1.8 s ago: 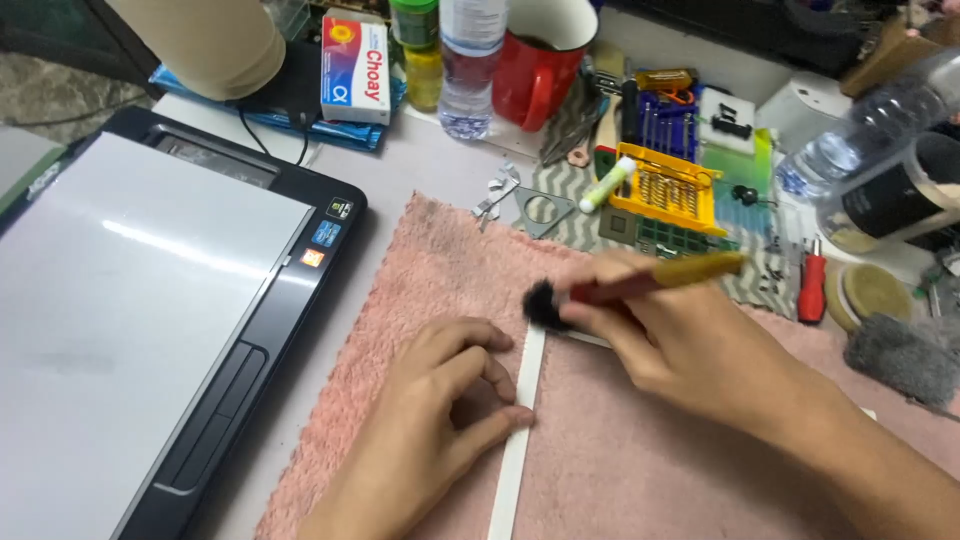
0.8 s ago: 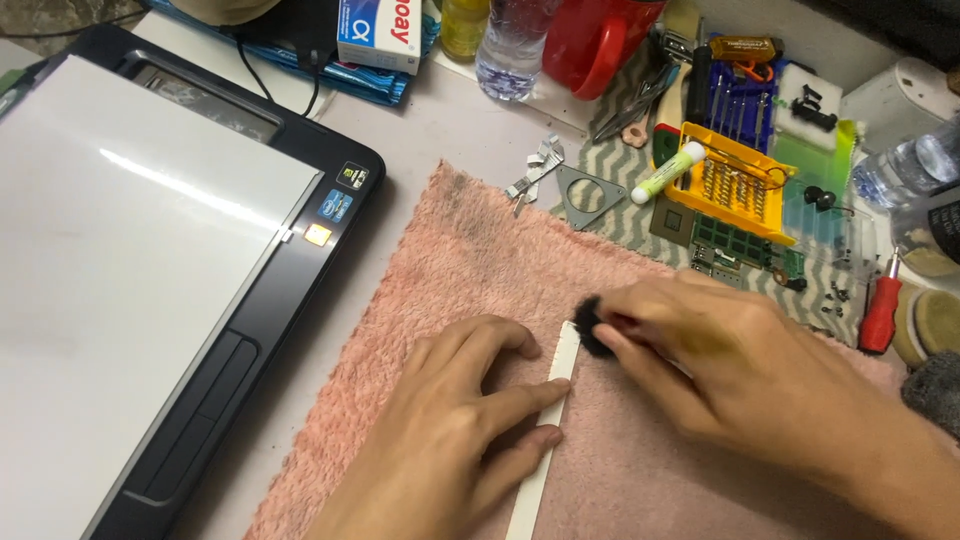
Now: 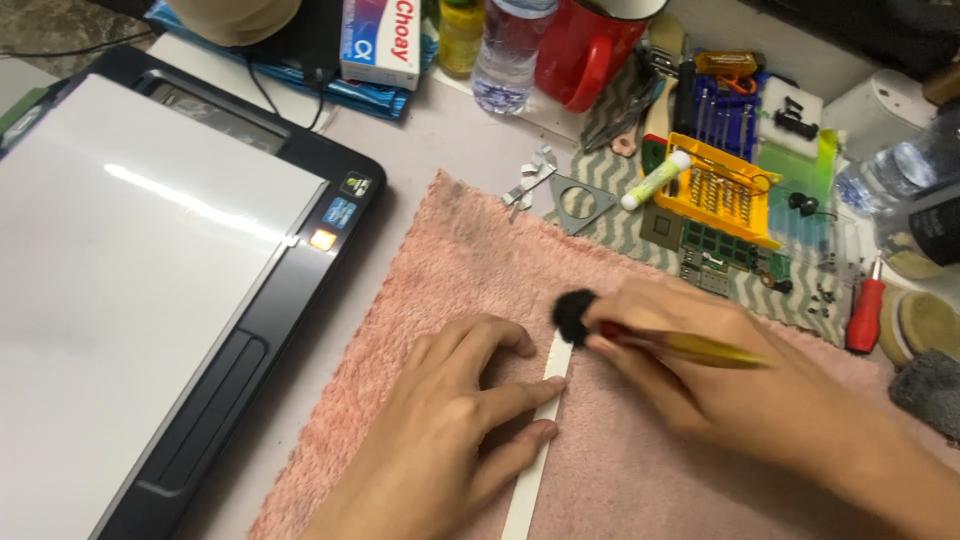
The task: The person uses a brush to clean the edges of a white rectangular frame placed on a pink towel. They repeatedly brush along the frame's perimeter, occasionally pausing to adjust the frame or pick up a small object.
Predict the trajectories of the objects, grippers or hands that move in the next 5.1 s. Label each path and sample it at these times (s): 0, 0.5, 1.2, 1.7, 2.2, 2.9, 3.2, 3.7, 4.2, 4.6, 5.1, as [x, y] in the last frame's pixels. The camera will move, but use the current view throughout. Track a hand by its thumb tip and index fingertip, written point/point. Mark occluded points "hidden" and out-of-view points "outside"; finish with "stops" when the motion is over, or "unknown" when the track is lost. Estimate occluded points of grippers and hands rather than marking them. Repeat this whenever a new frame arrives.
red and gold handled brush: [648, 339] [647, 329] [753, 410] [717, 429] [663, 425] [707, 376] [693, 418] [748, 427] [578, 419] [592, 442] [598, 416]
white rectangular plastic frame: [534, 465] [531, 468] [530, 476] [526, 479] [531, 483] [527, 484] [531, 483] [547, 470] [542, 478] [538, 485] [533, 485]
left hand: [561, 435]/[566, 396] [554, 434]/[561, 396] [551, 432]/[565, 354] [553, 431]/[564, 350] [552, 433]/[562, 352] [550, 432]/[565, 353] [557, 430]/[569, 348] [560, 428]/[574, 357] [550, 430]/[569, 356] stops
right hand: [595, 350]/[583, 335] [621, 348]/[611, 333] [614, 367]/[632, 324] [598, 357]/[599, 333] [575, 340]/[589, 336] [595, 340]/[606, 311] [587, 342]/[579, 319] [635, 313]/[636, 299] [581, 359]/[581, 357] [579, 353]/[591, 369] [577, 342]/[591, 351]

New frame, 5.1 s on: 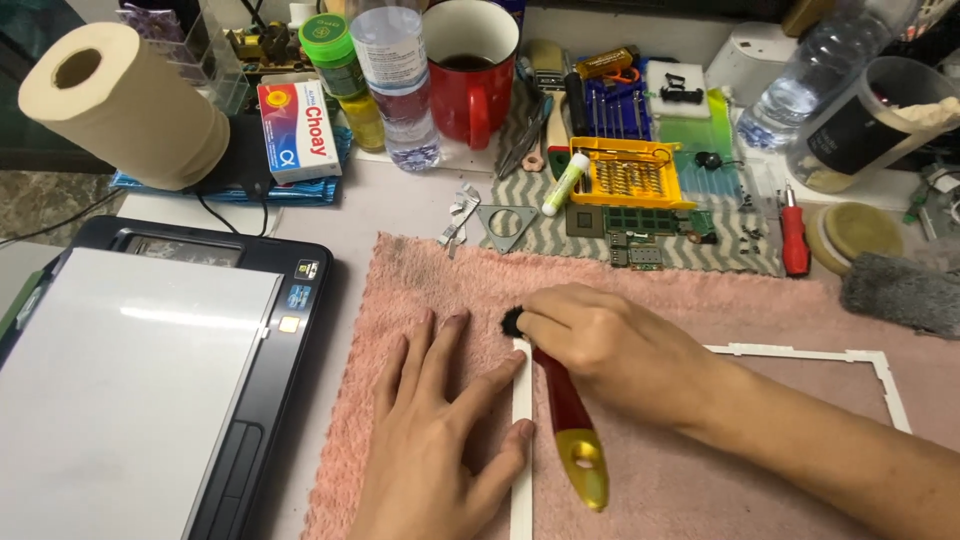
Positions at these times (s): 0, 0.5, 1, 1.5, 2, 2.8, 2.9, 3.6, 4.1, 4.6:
red and gold handled brush: [564, 402] [591, 392] [608, 413] [726, 339] [959, 321] [775, 349] [776, 344] [747, 385] [811, 290] [688, 234]
white rectangular plastic frame: [522, 480] [522, 487] [523, 494] [520, 478] [530, 466] [529, 431] [530, 431] [525, 478] stops
left hand: [528, 429]/[523, 358] [527, 432]/[523, 362] [527, 431]/[522, 362] [525, 435]/[519, 363] [556, 404]/[548, 386] [599, 345]/[592, 329] [601, 342]/[591, 329] [597, 354]/[584, 335] stops
right hand: [529, 343]/[541, 347] [552, 344]/[521, 332] [560, 349]/[527, 332] [579, 330]/[574, 293] [761, 303]/[765, 263] [638, 322]/[624, 301] [637, 337]/[619, 317] [633, 345]/[617, 325] [690, 338]/[645, 314] [623, 333]/[616, 274]

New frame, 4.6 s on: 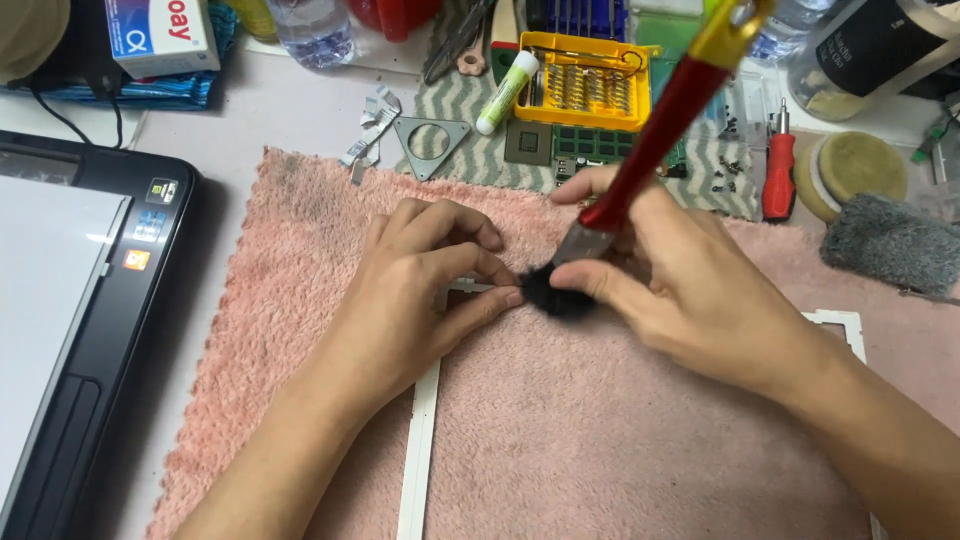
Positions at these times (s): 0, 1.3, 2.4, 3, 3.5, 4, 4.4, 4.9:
red and gold handled brush: [645, 158] [619, 253] outside [750, 215] [764, 247] [781, 258] [868, 251] outside
white rectangular plastic frame: [420, 442] [421, 438] [429, 426] [443, 397] [442, 389] [440, 394] [442, 402] [445, 359]
left hand: [518, 306]/[508, 278] [522, 305]/[513, 280] [531, 305]/[532, 279] [688, 349]/[672, 316] [678, 341]/[667, 318] [674, 342]/[668, 320] [677, 345]/[676, 321] [705, 360]/[716, 325]
right hand: [555, 280]/[556, 207] [602, 308]/[580, 293] [790, 231]/[785, 199] [701, 289]/[692, 281] [714, 286]/[718, 296] [731, 298]/[729, 301] [778, 285]/[776, 277] outside

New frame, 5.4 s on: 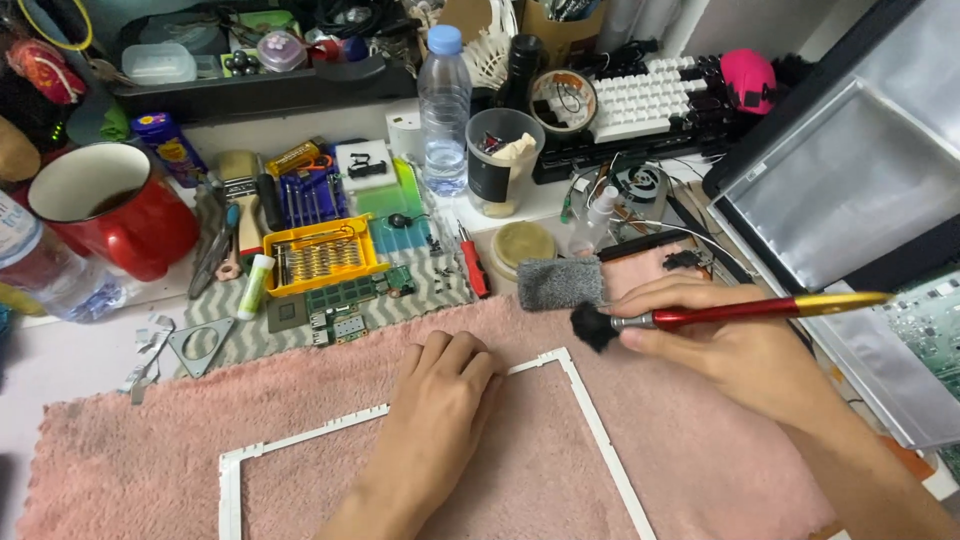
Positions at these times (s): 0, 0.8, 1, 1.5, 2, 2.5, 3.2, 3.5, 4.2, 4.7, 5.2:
red and gold handled brush: [727, 312] [672, 289] [673, 303] [741, 345] [670, 390] [677, 401] [679, 400] [761, 375] [594, 346] [609, 351] [617, 372]
white rectangular plastic frame: [230, 517] [236, 514] [239, 511] [244, 516] [257, 496] [257, 500] [250, 511] [234, 511] [193, 532] outside outside
left hand: [500, 379]/[496, 378] [535, 400]/[528, 394] [530, 395]/[524, 360] [547, 405]/[538, 398] [550, 404]/[540, 399] [549, 403]/[536, 397] [547, 405]/[537, 396] [533, 384]/[523, 379] [486, 356]/[488, 350] stops
right hand: [626, 341]/[611, 316] [599, 340]/[586, 317] [602, 347]/[585, 332] [616, 357]/[609, 332] [595, 402]/[576, 390] [609, 408]/[594, 408] [601, 387]/[598, 406] [644, 387]/[627, 359] [545, 356]/[585, 381] [547, 368]/[586, 387] [565, 388]/[597, 419]

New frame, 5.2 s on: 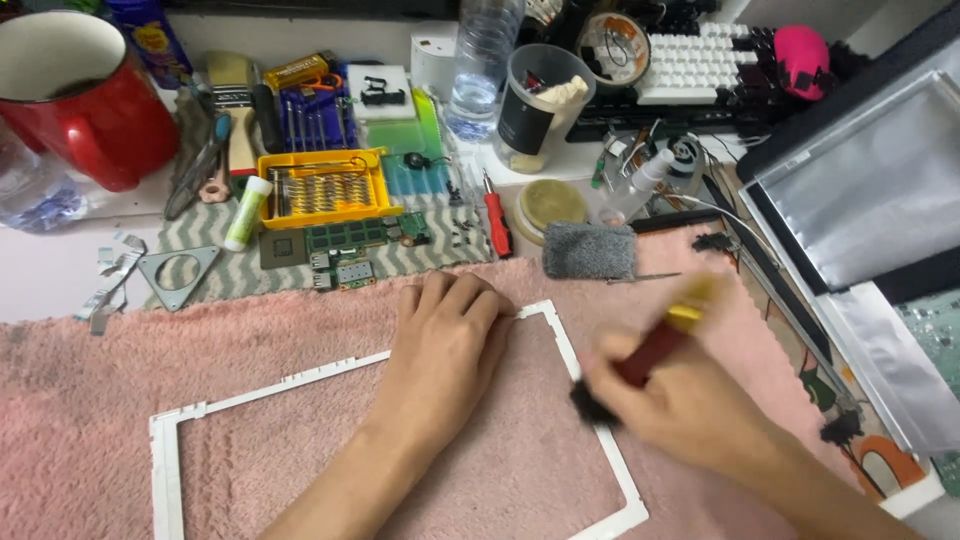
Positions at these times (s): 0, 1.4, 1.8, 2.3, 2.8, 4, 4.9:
red and gold handled brush: [648, 353] [821, 505] outside [684, 529] [701, 497] [673, 504] outside
white rectangular plastic frame: [168, 510] outside outside outside outside outside outside
left hand: [513, 321]/[506, 311] [494, 333]/[494, 300] outside/[211, 500] outside outside outside outside
right hand: [588, 364]/[620, 399] [678, 488]/[683, 454] [747, 521]/[762, 465] outside [653, 522]/[670, 502] [594, 538]/[601, 533] outside

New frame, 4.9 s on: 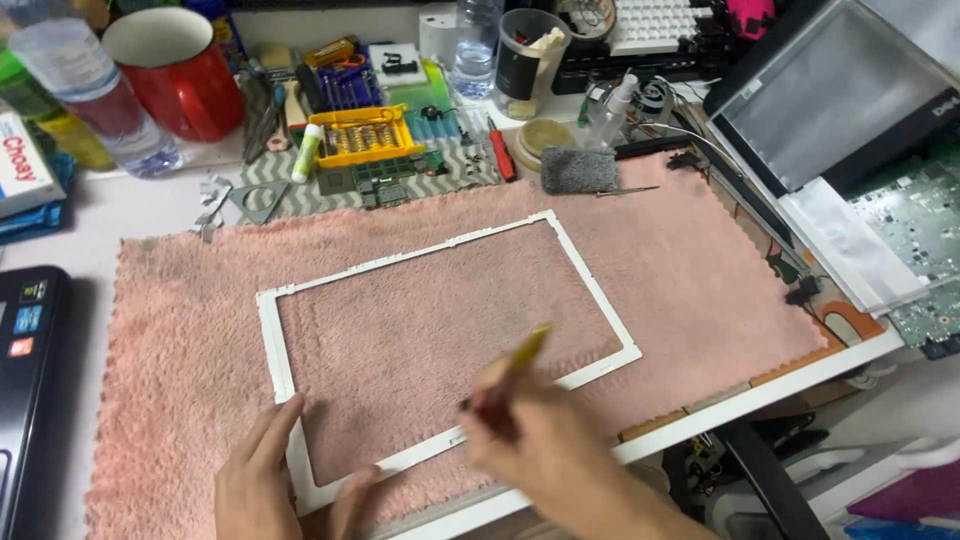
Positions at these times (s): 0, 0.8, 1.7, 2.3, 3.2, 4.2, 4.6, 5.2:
red and gold handled brush: [502, 384] [453, 399] [706, 431] [743, 429] [683, 414] [336, 230] [287, 220] [231, 251]
white rectangular plastic frame: [283, 390] [279, 400] [273, 408] [277, 404] [268, 407] [199, 448] [190, 448] [215, 438]
left hand: [379, 471]/[305, 395] [258, 484]/[250, 404] [309, 467]/[261, 413] [317, 460]/[258, 406] [288, 467]/[266, 410] outside/[196, 437] outside/[181, 429] [290, 533]/[180, 419]
right hand: [461, 424]/[470, 430] [406, 447]/[427, 456] [624, 386]/[631, 361] [636, 377]/[642, 377] [580, 404]/[576, 398] [264, 297]/[261, 264] [228, 256]/[244, 259] [207, 293]/[253, 337]

